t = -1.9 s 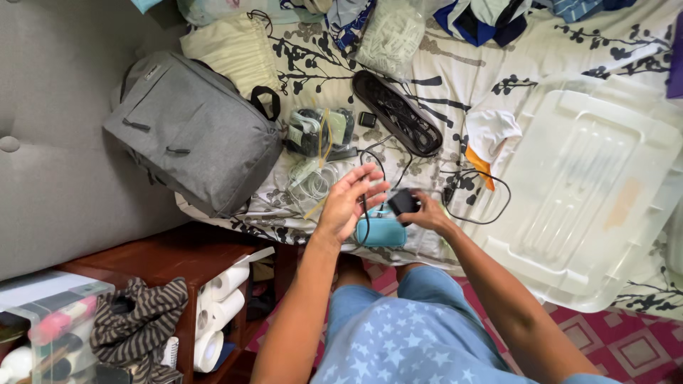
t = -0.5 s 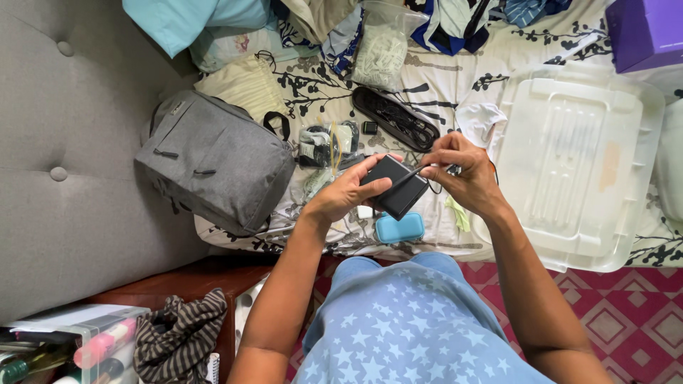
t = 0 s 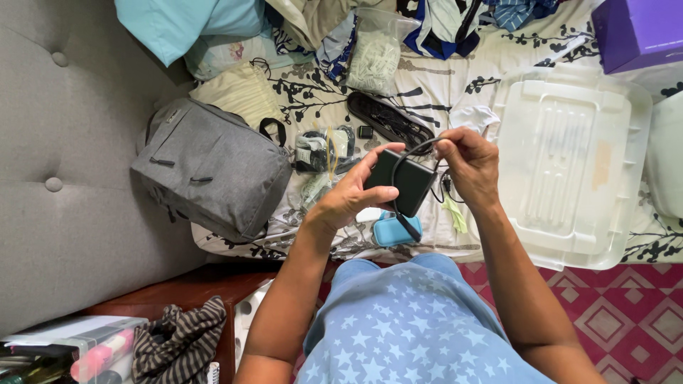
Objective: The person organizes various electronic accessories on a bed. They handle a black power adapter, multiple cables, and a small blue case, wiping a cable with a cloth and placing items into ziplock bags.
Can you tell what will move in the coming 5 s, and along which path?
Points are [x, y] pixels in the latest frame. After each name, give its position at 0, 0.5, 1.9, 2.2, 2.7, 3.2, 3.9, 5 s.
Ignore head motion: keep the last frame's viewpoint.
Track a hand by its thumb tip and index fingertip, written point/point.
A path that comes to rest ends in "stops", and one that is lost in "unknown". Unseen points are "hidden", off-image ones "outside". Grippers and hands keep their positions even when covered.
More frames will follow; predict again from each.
black power adapter with cable: [400, 182] [410, 167] [416, 173] [405, 180] [414, 184] [398, 178] [346, 141] [345, 126]
left hand: [394, 194]/[400, 148] [402, 186]/[394, 130] [411, 206]/[406, 138] [398, 199]/[403, 143] [417, 221]/[409, 151] [404, 188]/[397, 155] [328, 138]/[337, 107] [341, 119]/[331, 105]
right hand: [441, 144]/[438, 142] [439, 150]/[426, 159] [460, 123]/[452, 149] [446, 134]/[441, 142] [434, 147]/[426, 154] [426, 171]/[419, 158] [447, 161]/[446, 158] [436, 181]/[429, 192]

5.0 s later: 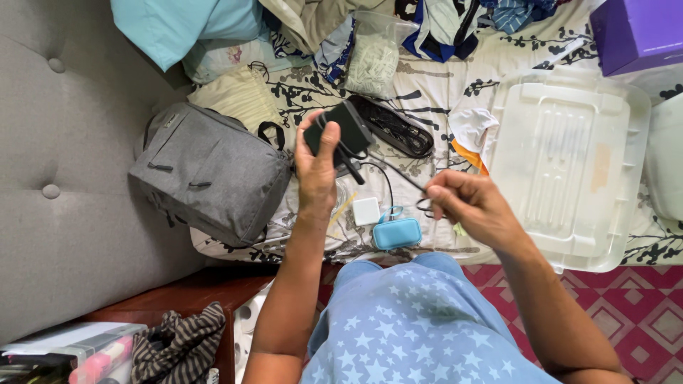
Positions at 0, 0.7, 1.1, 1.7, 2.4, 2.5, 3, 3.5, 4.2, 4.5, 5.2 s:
black power adapter with cable: [339, 133] [355, 176] [382, 205] [374, 176] [328, 133] [324, 128] [344, 133] [399, 182] [384, 177] [340, 150] [348, 167]
left hand: [335, 126]/[326, 112] [342, 172]/[352, 141] [379, 210]/[387, 175] [377, 197]/[369, 147] [318, 142]/[323, 118] [316, 136]/[314, 113] [359, 133]/[331, 111] [411, 198]/[400, 152] [371, 172]/[383, 152] [315, 146]/[351, 137] [326, 164]/[352, 139]
right hand: [431, 186]/[425, 197] [425, 204]/[421, 198] [416, 162]/[411, 176] [420, 157]/[410, 158] [449, 164]/[455, 161] [447, 169]/[451, 166] [437, 194]/[427, 183] [427, 161]/[425, 151] [414, 138]/[403, 130] [424, 157]/[426, 142] [407, 186]/[401, 177]

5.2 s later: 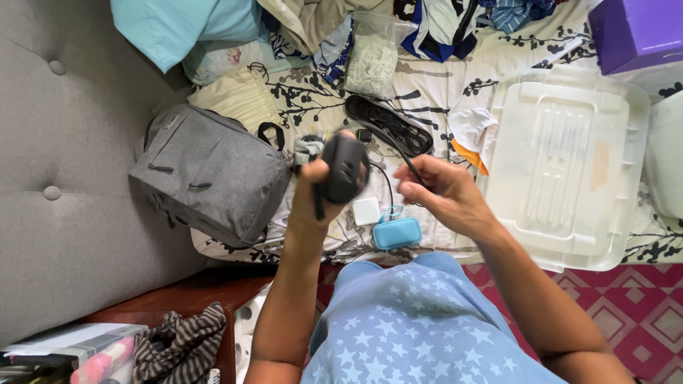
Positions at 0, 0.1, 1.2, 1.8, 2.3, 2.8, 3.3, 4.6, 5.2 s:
black power adapter with cable: [344, 169] [361, 190] [348, 176] [361, 199] [348, 214] [348, 155] [351, 137] [382, 152] [384, 151]
left hand: [321, 165]/[348, 140] [350, 200]/[363, 156] [361, 204]/[346, 157] [365, 228]/[364, 179] [343, 245]/[353, 195] [336, 174]/[334, 128] [360, 146]/[336, 118] [393, 157]/[376, 119] [391, 165]/[384, 129]
right hand: [402, 187]/[397, 178] [392, 183]/[386, 177] [432, 246]/[400, 212] [426, 166]/[416, 156] [439, 199]/[429, 192] [414, 178]/[404, 159] [409, 167]/[401, 186] [404, 183]/[401, 204] [407, 188]/[387, 203]

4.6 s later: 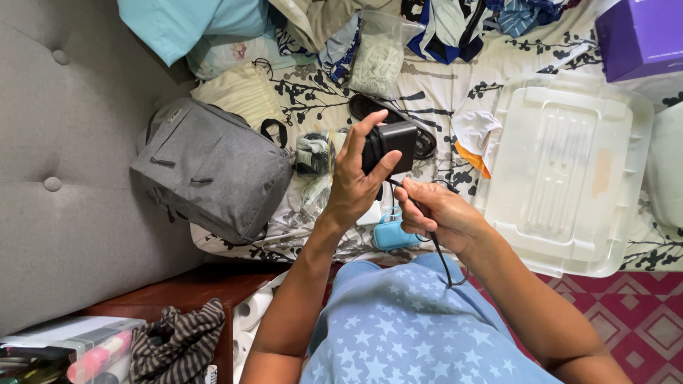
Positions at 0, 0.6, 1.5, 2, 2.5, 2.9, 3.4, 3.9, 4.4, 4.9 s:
black power adapter with cable: [388, 147] [391, 145] [368, 156] [331, 122] [403, 185] [390, 182] [327, 128] [394, 185] [362, 145] [348, 146]
left hand: [400, 152]/[384, 113] [398, 160]/[393, 122] [358, 157]/[360, 119] [316, 122]/[317, 105] [405, 191]/[405, 150] [394, 189]/[390, 146] [329, 116]/[306, 108] [393, 176]/[396, 154] [360, 144]/[353, 124] [358, 142]/[329, 127]
right hand: [409, 179]/[406, 200] [412, 184]/[392, 199] [402, 176]/[401, 174] [412, 196]/[413, 198] [428, 157]/[426, 149] [416, 149]/[415, 157] [383, 222]/[377, 208] [407, 151]/[413, 141] [392, 177]/[391, 183] [382, 228]/[396, 225]

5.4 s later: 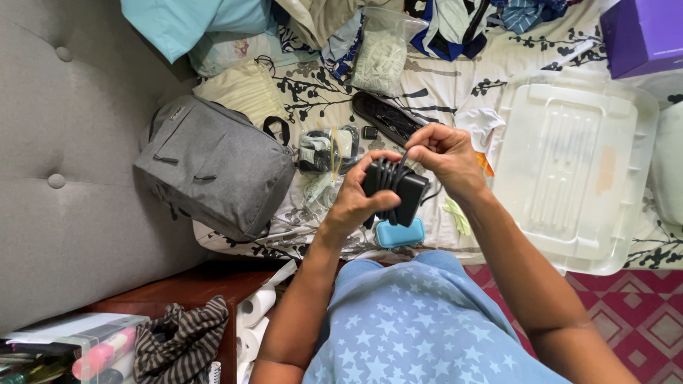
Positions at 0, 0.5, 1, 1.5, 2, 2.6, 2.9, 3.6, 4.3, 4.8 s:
black power adapter with cable: [397, 191] [343, 150] [388, 201] [401, 218] [417, 215] [416, 176] [412, 175] [404, 169] stops
ziplock bag with white charger and cable: [319, 192] [319, 192] [319, 192] [319, 192] [319, 192] [319, 192] [319, 192] [320, 147] [276, 147] [270, 127]
left hand: [398, 199]/[400, 160] [349, 138]/[327, 130] [389, 189]/[392, 176] [400, 202]/[386, 199] [414, 211]/[413, 212] [415, 185]/[401, 183] [406, 187]/[395, 185] [362, 230]/[360, 229] [323, 222]/[324, 219] [321, 213]/[317, 188]
right hand: [407, 151]/[409, 148] [371, 227]/[362, 224] [399, 196]/[401, 183] [426, 202]/[405, 197] [420, 220]/[421, 208] [418, 179]/[422, 173] [424, 189]/[429, 177] [380, 227]/[378, 227] [363, 204]/[368, 212] [359, 197]/[365, 203]

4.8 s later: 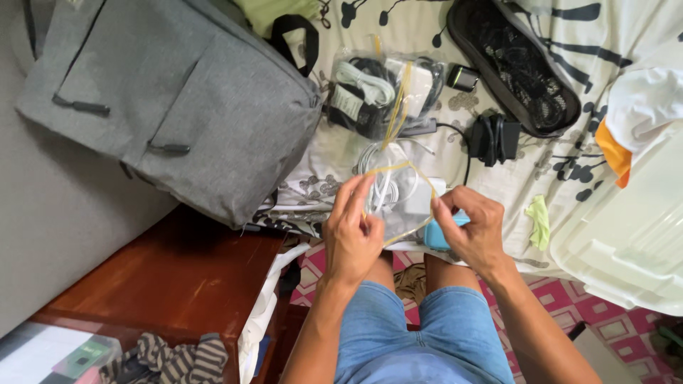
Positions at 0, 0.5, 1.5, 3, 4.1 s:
ziplock bag with white charger and cable: [393, 194] [335, 182] [312, 182] stops
ziplock bag with white box and black cable: [415, 89] [415, 89] [415, 89] [428, 95] [452, 200]
ziplock bag with black adapter and white cord: [361, 96] [361, 96] [361, 96] [345, 86] [346, 107]
left hand: [368, 213]/[371, 172] [336, 209]/[324, 171] [370, 153]/[361, 134] [337, 124]/[322, 102] [396, 197]/[405, 186]
right hand: [436, 197]/[442, 206] [406, 171]/[413, 155] [397, 151]/[402, 145] [435, 108]/[444, 80] [471, 227]/[482, 187]

